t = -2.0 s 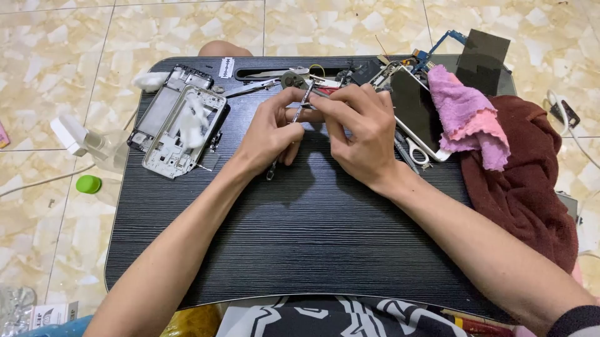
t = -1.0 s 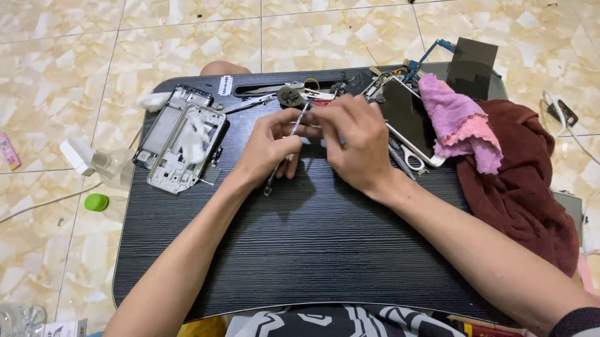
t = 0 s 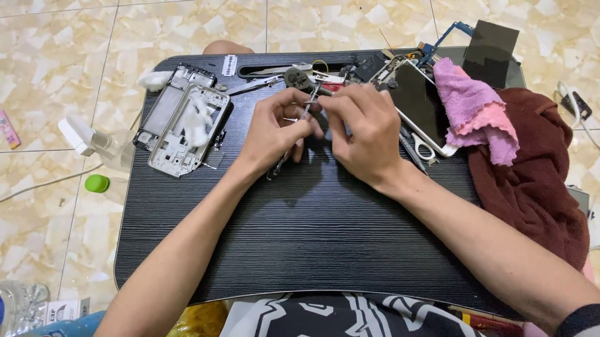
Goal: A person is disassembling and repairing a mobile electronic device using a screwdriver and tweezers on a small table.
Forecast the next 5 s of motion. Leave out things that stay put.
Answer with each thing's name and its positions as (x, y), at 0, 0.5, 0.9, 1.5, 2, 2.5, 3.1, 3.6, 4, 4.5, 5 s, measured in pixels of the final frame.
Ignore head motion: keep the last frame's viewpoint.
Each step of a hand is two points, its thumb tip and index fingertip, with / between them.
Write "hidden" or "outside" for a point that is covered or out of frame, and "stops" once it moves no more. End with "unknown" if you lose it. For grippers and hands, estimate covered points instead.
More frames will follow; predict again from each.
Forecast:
thin metal phone midframe: (295, 129) (290, 87) (292, 104) (288, 105) (282, 130) (283, 137) (293, 146) (288, 143) (282, 142) (275, 143) (274, 143)
metal tweezers: (315, 103) (322, 83) (323, 85) (397, 91) (350, 100) (305, 103) (298, 106) (308, 103) (304, 102) (301, 98) (293, 118)
small dirty cotton wad: hidden hidden hidden hidden (335, 93) (288, 98) (280, 101) (295, 100) (293, 99) (287, 97) (282, 117)
left hand: (309, 127)/(318, 108) (307, 109)/(305, 106) (306, 107)/(302, 95) (296, 111)/(284, 86) (289, 94)/(268, 58) (266, 56)/(272, 75) (294, 82)/(314, 94) (290, 67)/(304, 85) (290, 75)/(305, 69) (286, 76)/(300, 73) (292, 75)/(298, 70)
right hand: (326, 101)/(316, 101) (335, 93)/(326, 86) (334, 99)/(328, 87) (404, 107)/(404, 90) (369, 113)/(358, 99) (318, 106)/(297, 96) (316, 111)/(296, 102) (324, 109)/(306, 101) (324, 108)/(304, 99) (322, 112)/(307, 95) (315, 123)/(299, 115)

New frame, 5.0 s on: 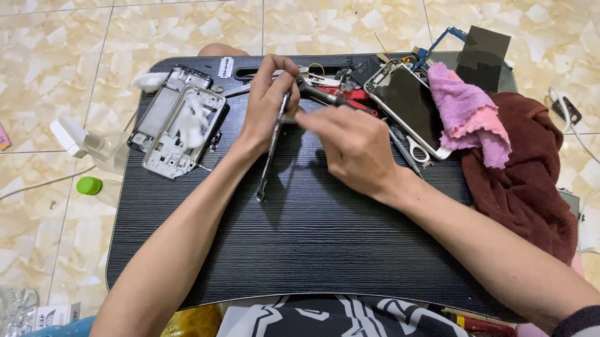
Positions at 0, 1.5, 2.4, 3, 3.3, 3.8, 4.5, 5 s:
thin metal phone midframe: (273, 145) (271, 149) (273, 147) (274, 147) (276, 148) (279, 142) (315, 99) (308, 101)
metal tweezers: (292, 120) (284, 133) (291, 112) (293, 105) (296, 100) (296, 117) (369, 49) (325, 77)
small dirty cotton wad: (281, 119) (269, 132) (281, 109) (282, 101) (284, 95) (286, 115) (359, 32) (314, 67)
left hand: (291, 77)/(297, 71) (287, 78)/(292, 69) (293, 78)/(292, 71) (291, 76)/(292, 69) (294, 75)/(293, 67) (283, 68)/(283, 60) (266, 65)/(271, 84) (261, 73)/(274, 88)
right hand: (314, 125)/(299, 117) (314, 130)/(289, 131) (315, 120)/(299, 112) (316, 117)/(301, 106) (320, 114)/(304, 102) (317, 129)/(301, 122) (373, 68)/(371, 56) (341, 89)/(327, 81)

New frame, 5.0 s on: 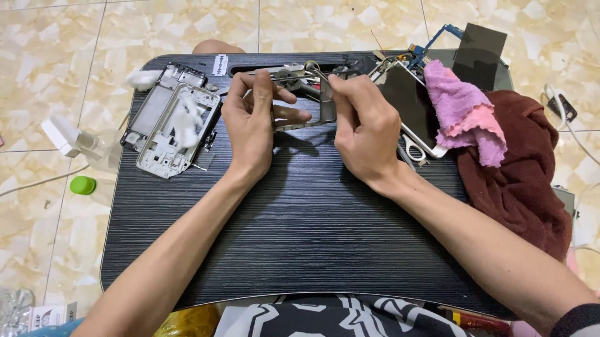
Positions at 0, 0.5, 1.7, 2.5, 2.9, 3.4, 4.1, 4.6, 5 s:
thin metal phone midframe: (305, 100) (312, 102) (294, 116) (292, 112) (297, 110) stops
metal tweezers: (322, 77) (324, 75) (310, 95) (301, 107) (309, 106) (310, 109) (310, 103) (298, 117) (296, 116)
small dirty cotton wad: (310, 66) (312, 65) (296, 89) (292, 102) (299, 100) (300, 104) (303, 98) (287, 111) (286, 112)
left hand: (258, 72)/(270, 88) (316, 108)/(295, 108) (321, 152)/(311, 130) (282, 151)/(307, 132) (278, 144)/(307, 136) (280, 143)/(304, 145) (281, 146)/(302, 151) stops
right hand: (337, 88)/(324, 80) (338, 84)/(324, 78) (324, 100)/(310, 95) (322, 112)/(306, 111) (330, 113)/(312, 105) (330, 122)/(310, 112) (328, 115)/(309, 105) (320, 129)/(298, 118) (322, 126)/(303, 118)

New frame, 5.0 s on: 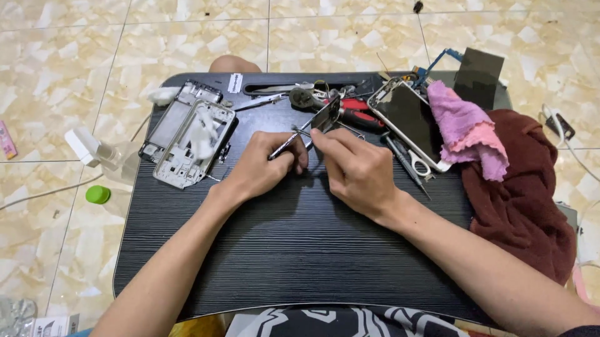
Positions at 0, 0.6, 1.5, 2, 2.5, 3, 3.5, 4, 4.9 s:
thin metal phone midframe: (307, 127) (310, 126) (296, 116) (296, 125) (308, 109) (282, 99) (289, 103) (313, 120) (315, 120)
metal tweezers: (305, 133) (308, 136) (352, 103) (355, 109) (347, 109) (337, 116) (362, 118) (404, 96) (419, 96)
ratchet wrench with red and black handle: (343, 113) (343, 113) (343, 113) (343, 113) (343, 113) (328, 108) (357, 97) (413, 91) (428, 89)
left hand: (287, 161)/(305, 167) (289, 157)/(304, 162) (281, 153)/(297, 156) (291, 153)/(302, 145) (301, 111)/(317, 119) (265, 111)/(286, 121) (278, 117)/(293, 130) (294, 124)/(306, 138) (298, 125)/(306, 143)
right hand: (329, 142)/(311, 135) (329, 147)/(306, 140) (365, 116)/(355, 106) (367, 122)/(363, 111) (356, 117)/(352, 107) (346, 124)/(355, 110) (367, 119)/(381, 108) (416, 111)/(430, 108) (428, 105)/(451, 94)

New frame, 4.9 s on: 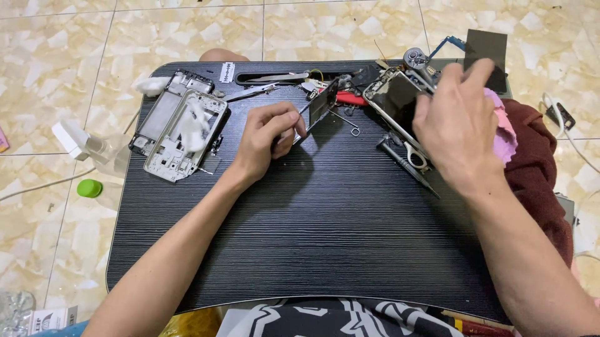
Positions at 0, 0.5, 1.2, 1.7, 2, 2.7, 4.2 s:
thin metal phone midframe: (311, 110) (295, 102) (307, 106) (300, 108) (309, 114) (311, 121) (314, 112)
metal tweezers: (418, 86) (326, 143) (328, 139) (338, 130) (344, 108) (323, 99) (323, 103)
ratchet wrench with red and black handle: (427, 79) (435, 91) stops
left hand: (294, 116)/(302, 134) (271, 101)/(277, 122) (293, 111)/(295, 136) (283, 117)/(288, 132) (289, 130)/(301, 128) (300, 129)/(318, 118) (308, 121)/(322, 92)
right hand: (427, 95)/(450, 84) (338, 134)/(334, 122) (352, 133)/(340, 110) (346, 130)/(350, 112) (348, 109)/(345, 109) (340, 110)/(329, 94) (335, 113)/(329, 111)

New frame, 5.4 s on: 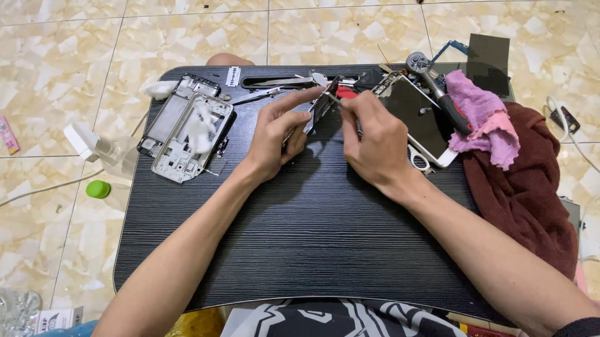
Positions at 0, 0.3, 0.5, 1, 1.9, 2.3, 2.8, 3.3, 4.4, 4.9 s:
metal tweezers: (334, 98) (330, 101) (327, 102) (327, 105) (318, 102) stops
right hand: (343, 105)/(340, 106) (341, 108)/(337, 109) (341, 111)/(336, 111) (340, 114)/(336, 114) (335, 112)/(321, 103) (335, 112)/(319, 104) (334, 113)/(318, 106) (339, 111)/(322, 104) stops

